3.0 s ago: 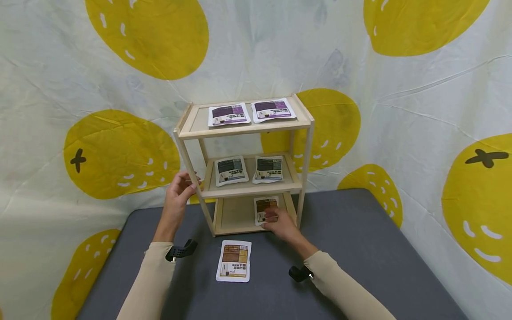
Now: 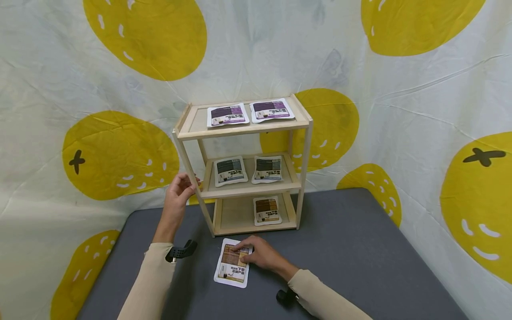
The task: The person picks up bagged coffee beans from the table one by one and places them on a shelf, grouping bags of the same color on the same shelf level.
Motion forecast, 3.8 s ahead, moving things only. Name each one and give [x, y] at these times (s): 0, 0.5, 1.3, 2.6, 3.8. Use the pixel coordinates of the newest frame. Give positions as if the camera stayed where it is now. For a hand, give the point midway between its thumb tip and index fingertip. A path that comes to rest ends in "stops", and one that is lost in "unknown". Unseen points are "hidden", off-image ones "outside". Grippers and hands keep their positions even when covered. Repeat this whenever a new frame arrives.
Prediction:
orange-brown and white coffee bag: [234, 262] [234, 262] [237, 260] [239, 242] [239, 221]
right hand: [241, 257] [241, 258] [242, 255] [248, 237] [249, 218]

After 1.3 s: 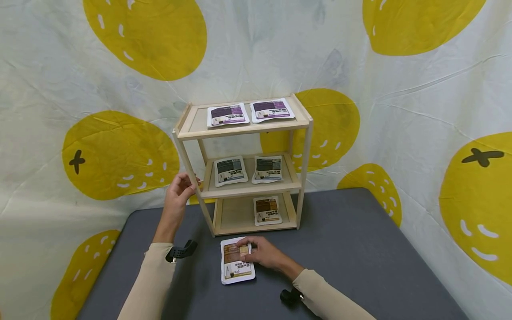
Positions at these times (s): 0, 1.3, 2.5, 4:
orange-brown and white coffee bag: [237, 260] [239, 242] [239, 221] [238, 212]
right hand: [242, 255] [248, 237] [249, 218] [248, 208]

